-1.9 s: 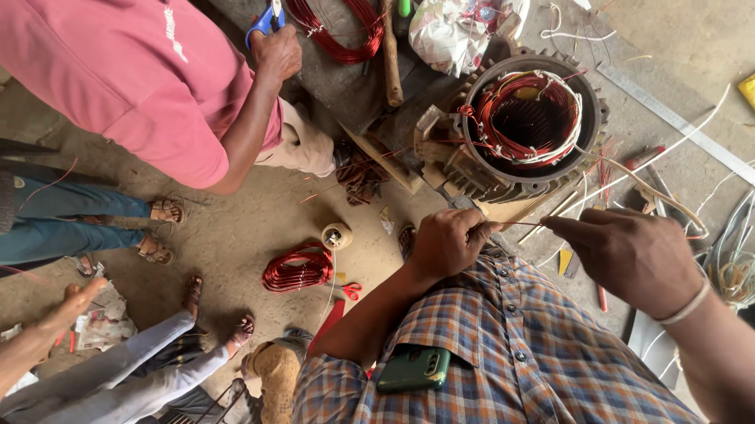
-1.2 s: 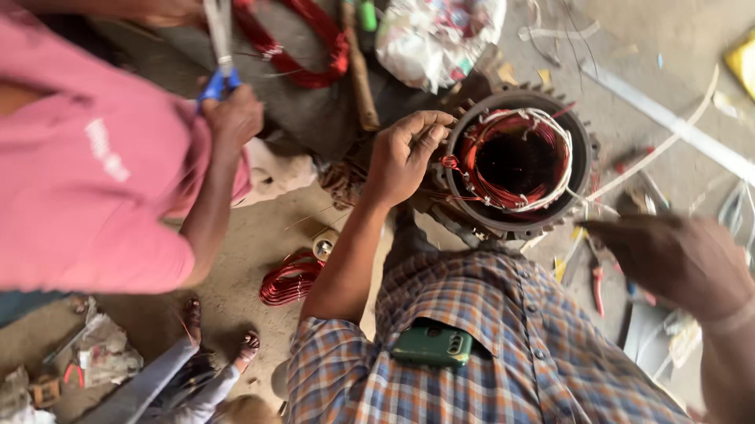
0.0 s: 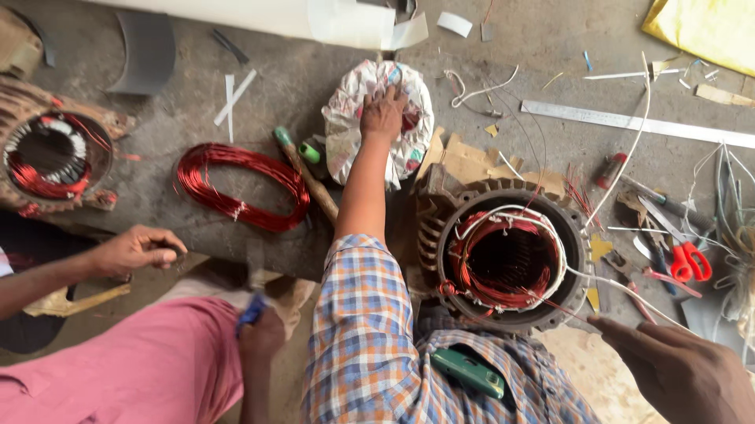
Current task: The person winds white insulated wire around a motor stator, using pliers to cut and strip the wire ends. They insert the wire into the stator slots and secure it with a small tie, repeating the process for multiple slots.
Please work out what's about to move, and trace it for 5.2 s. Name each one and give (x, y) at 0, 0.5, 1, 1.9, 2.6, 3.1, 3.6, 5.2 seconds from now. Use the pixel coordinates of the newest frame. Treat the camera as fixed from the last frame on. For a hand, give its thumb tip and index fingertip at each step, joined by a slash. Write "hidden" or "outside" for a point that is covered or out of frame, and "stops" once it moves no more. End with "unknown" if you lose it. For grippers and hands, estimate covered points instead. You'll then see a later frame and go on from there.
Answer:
newspaper-wrapped wire spool: (377, 124) (381, 126) (381, 127) (378, 126) (380, 128) (381, 128) (380, 127) (283, 173)
sleeved copper lead wire: (567, 311) (554, 316) (553, 310) (559, 304) (562, 302) (563, 303) (573, 303) (587, 253)
left hand: (396, 100)/(391, 77) (287, 173)/(291, 164) (138, 246)/(150, 234) (87, 209)/(91, 200) (89, 193)/(97, 190) (113, 188)/(122, 180) (195, 155)/(200, 164) (296, 221)/(274, 218)
right hand: (611, 349)/(593, 318) (606, 361)/(594, 332) (600, 353)/(591, 325) (603, 347)/(595, 318) (607, 346)/(603, 317) (610, 348)/(603, 318) (618, 342)/(614, 318) (609, 263)/(598, 246)

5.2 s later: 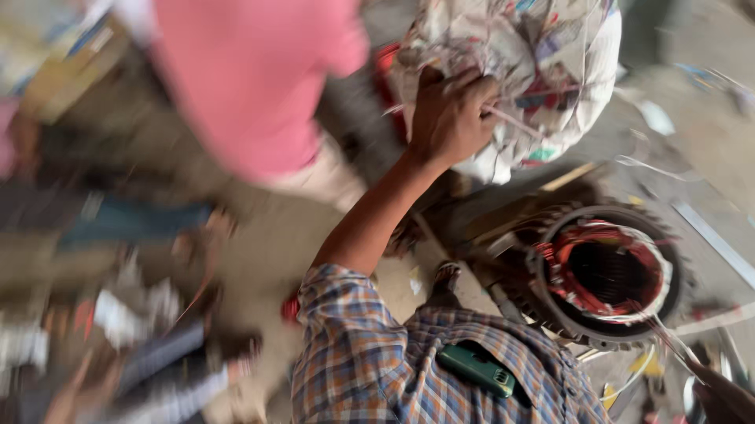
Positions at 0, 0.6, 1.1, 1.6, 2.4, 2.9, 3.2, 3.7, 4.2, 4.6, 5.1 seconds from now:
newspaper-wrapped wire spool: (519, 77) (193, 327) hidden hidden hidden hidden hidden hidden hidden hidden hidden
sleeved copper lead wire: (667, 342) (643, 322) (622, 304) hidden hidden (593, 311) (581, 295) (589, 304) (594, 306) (588, 303) (586, 299)
sleeved copper lead wire: hidden hidden hidden hidden hidden (492, 305) (482, 315) (486, 316) (494, 307) (491, 304) (520, 295)
left hand: (496, 115)/(488, 99) (158, 328)/(153, 333) (254, 315)/(259, 309) (534, 304)/(520, 273) (548, 296)/(538, 289) (470, 315)/(465, 315) (451, 336)/(444, 335) (426, 358)/(422, 358) (426, 368)/(419, 369) (435, 382)/(429, 380) (514, 308)/(518, 293)

